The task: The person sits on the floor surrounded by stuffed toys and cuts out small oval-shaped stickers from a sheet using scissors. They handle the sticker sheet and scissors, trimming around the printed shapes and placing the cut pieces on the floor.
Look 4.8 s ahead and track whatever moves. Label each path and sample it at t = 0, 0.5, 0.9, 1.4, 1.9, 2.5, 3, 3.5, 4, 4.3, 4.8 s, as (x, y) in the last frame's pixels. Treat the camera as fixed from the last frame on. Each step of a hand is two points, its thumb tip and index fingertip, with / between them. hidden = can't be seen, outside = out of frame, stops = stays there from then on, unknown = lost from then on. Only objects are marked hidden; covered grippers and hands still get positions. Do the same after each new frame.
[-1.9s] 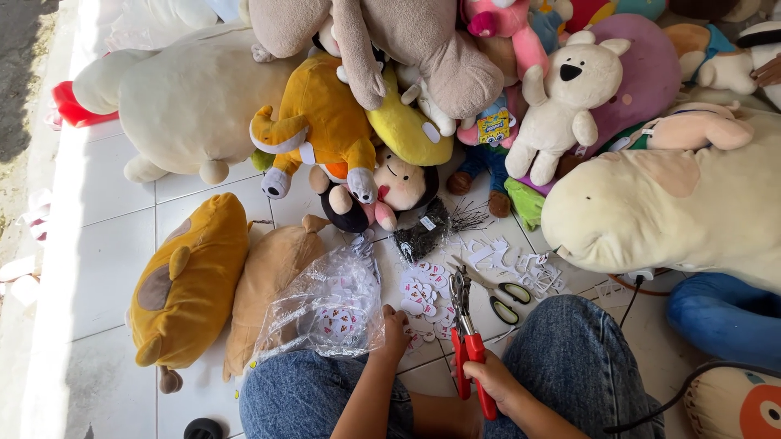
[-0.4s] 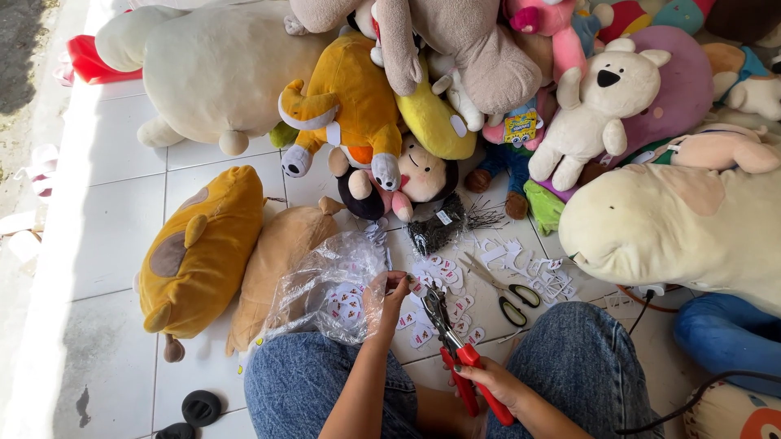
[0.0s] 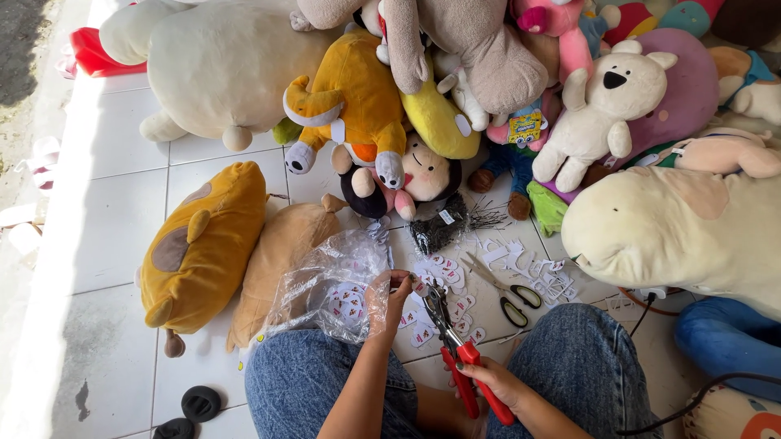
red-handled hole punch pliers: (456, 349) (456, 348) (456, 349) (457, 350) (460, 353) (467, 338) (469, 334) (471, 328) (475, 330) stops
small white oval printed sticker: (417, 285) (417, 286) (418, 286) (420, 287) (425, 290) (410, 278) (395, 384) hidden hidden hidden hidden
left hand: (407, 278)/(410, 277) (409, 280)/(412, 279) (413, 280)/(412, 281) (413, 281)/(413, 282) (417, 283)/(419, 283) (408, 276)/(407, 274) (382, 367)/(395, 365) (346, 303)/(353, 299) (394, 334)/(405, 324) (398, 333)/(399, 317) (386, 338)/(404, 320)
right hand: (461, 365)/(447, 367) (460, 365)/(448, 368) (458, 365)/(447, 372) (457, 364)/(450, 377) (457, 370)/(459, 385) (465, 356)/(455, 362) (465, 351)/(457, 360) (466, 349)/(456, 356) (469, 352)/(458, 358) stops

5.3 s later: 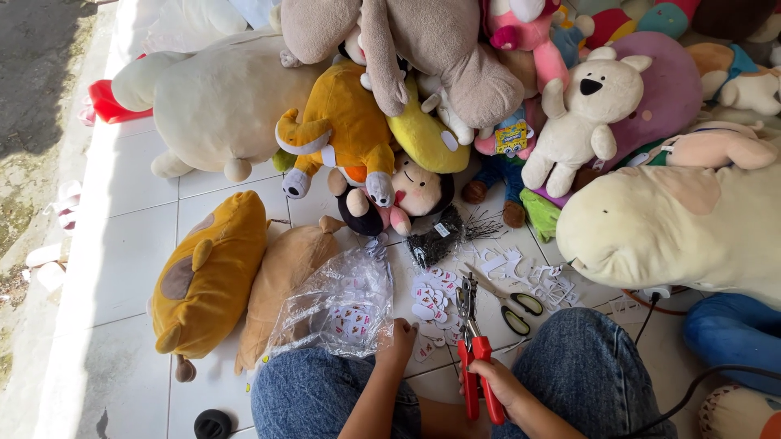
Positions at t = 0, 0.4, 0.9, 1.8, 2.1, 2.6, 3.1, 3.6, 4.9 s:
red-handled hole punch pliers: (473, 341) (478, 335) (459, 352) (457, 358) (456, 358) (455, 360) (455, 360) (460, 358) (475, 336)
small white oval printed sticker: hidden (407, 298) (414, 298) (418, 303) (419, 302) (418, 304) (419, 304) (424, 301) (325, 323)
left hand: (417, 320)/(406, 329) (406, 301)/(403, 287) (404, 295)/(403, 284) (410, 297)/(407, 295) (410, 296)/(408, 297) (412, 296)/(410, 298) (412, 298)/(410, 300) (419, 299)/(417, 301) (320, 332)/(325, 317)
right hand: (470, 366)/(457, 368) (467, 351)/(465, 362) (460, 365)/(455, 378) (459, 373)/(452, 384) (459, 371)/(451, 385) (457, 373)/(450, 387) (455, 375)/(456, 392) (457, 379)/(456, 392) (473, 348)/(459, 358)

